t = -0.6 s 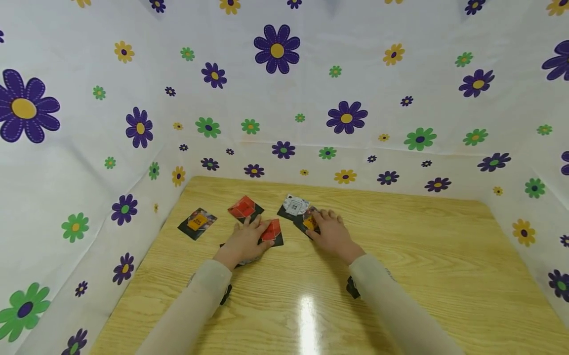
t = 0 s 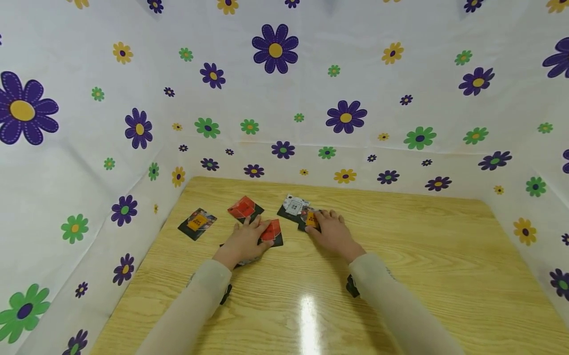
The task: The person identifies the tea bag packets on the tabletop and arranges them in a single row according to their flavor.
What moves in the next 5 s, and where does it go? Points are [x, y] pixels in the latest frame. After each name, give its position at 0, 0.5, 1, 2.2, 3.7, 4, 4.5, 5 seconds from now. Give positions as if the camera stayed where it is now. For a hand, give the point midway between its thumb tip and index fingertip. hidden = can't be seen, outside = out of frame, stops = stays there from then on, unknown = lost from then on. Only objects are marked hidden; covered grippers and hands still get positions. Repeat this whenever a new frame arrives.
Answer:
orange and black tea bag packet: [312, 220] [325, 221] [344, 220] [364, 218] [388, 215] stops
right hand: [312, 218] [324, 218] [342, 218] [363, 217] [387, 216] unknown

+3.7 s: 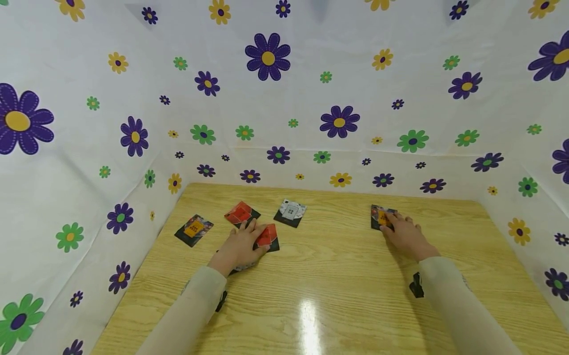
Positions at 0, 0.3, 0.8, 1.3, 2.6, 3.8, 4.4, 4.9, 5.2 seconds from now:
orange and black tea bag packet: [194, 230] [194, 230] [195, 230] [195, 232] [194, 239] [203, 271] [216, 286] [231, 292] [237, 292]
white and black tea bag packet: hidden [236, 259] [236, 259] [236, 259] [236, 259] [236, 259] [239, 261] [245, 260] [249, 261]
left hand: [270, 232] [254, 221] [208, 224] [199, 229] [201, 237] [213, 265] [225, 278] [241, 284] [248, 287]

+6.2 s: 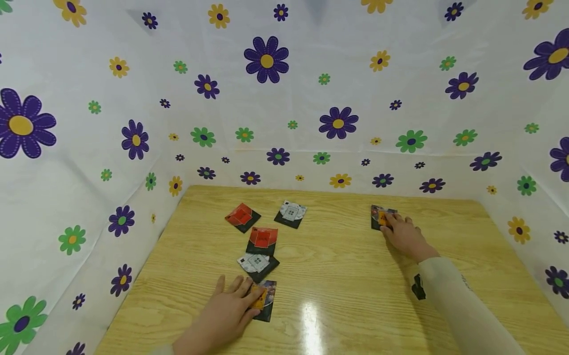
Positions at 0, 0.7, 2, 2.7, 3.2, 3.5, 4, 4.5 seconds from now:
orange and black tea bag packet: [257, 300] [301, 295] [325, 261] [335, 247] [338, 239] [341, 235] [345, 229] [350, 224]
left hand: [266, 295] [307, 291] [327, 256] [335, 241] [338, 234] [341, 230] [345, 224] [350, 220]

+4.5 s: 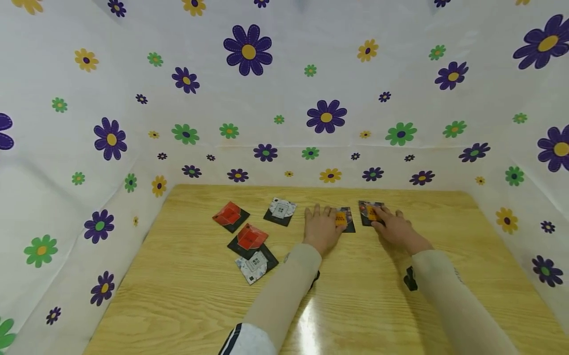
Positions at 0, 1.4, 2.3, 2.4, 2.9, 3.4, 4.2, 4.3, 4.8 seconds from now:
left hand: [341, 215] [346, 211] [329, 203] [321, 203] [291, 210] [280, 207] stops

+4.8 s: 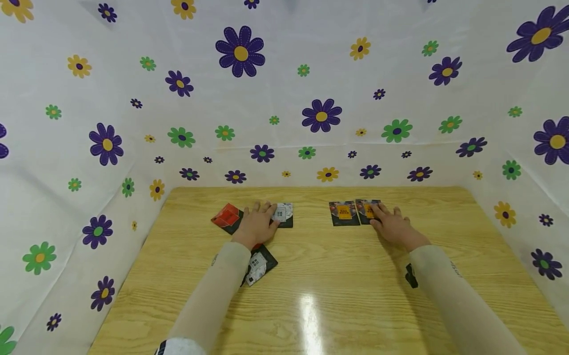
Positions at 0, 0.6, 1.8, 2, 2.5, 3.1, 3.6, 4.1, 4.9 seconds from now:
white and black tea bag packet: [280, 215] [286, 216] [303, 217] [306, 217] hidden hidden hidden hidden [317, 215]

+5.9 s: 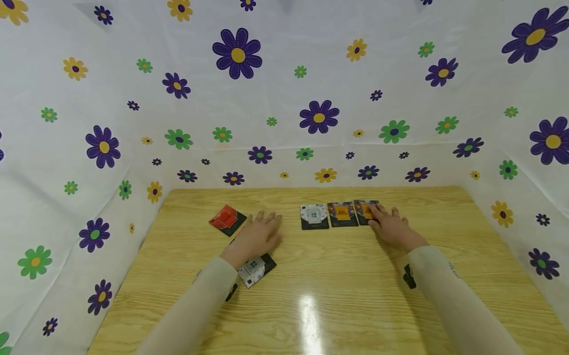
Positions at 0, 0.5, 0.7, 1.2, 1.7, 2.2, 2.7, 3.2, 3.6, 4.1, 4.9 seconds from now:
white and black tea bag packet: [254, 268] [254, 268] [255, 268] [252, 264] [252, 265] [259, 266] [259, 263] [259, 263] [263, 263] [272, 259] [275, 244]
red and black tea bag packet: [245, 244] [245, 244] [245, 244] [239, 244] [233, 246] [232, 245] [233, 245] [233, 245] [238, 243] [245, 240] [241, 236]
left hand: [284, 224] [271, 243] [267, 247] [256, 250] [256, 255] [266, 259] [260, 257] [264, 259] [270, 259] [280, 255] [275, 240]

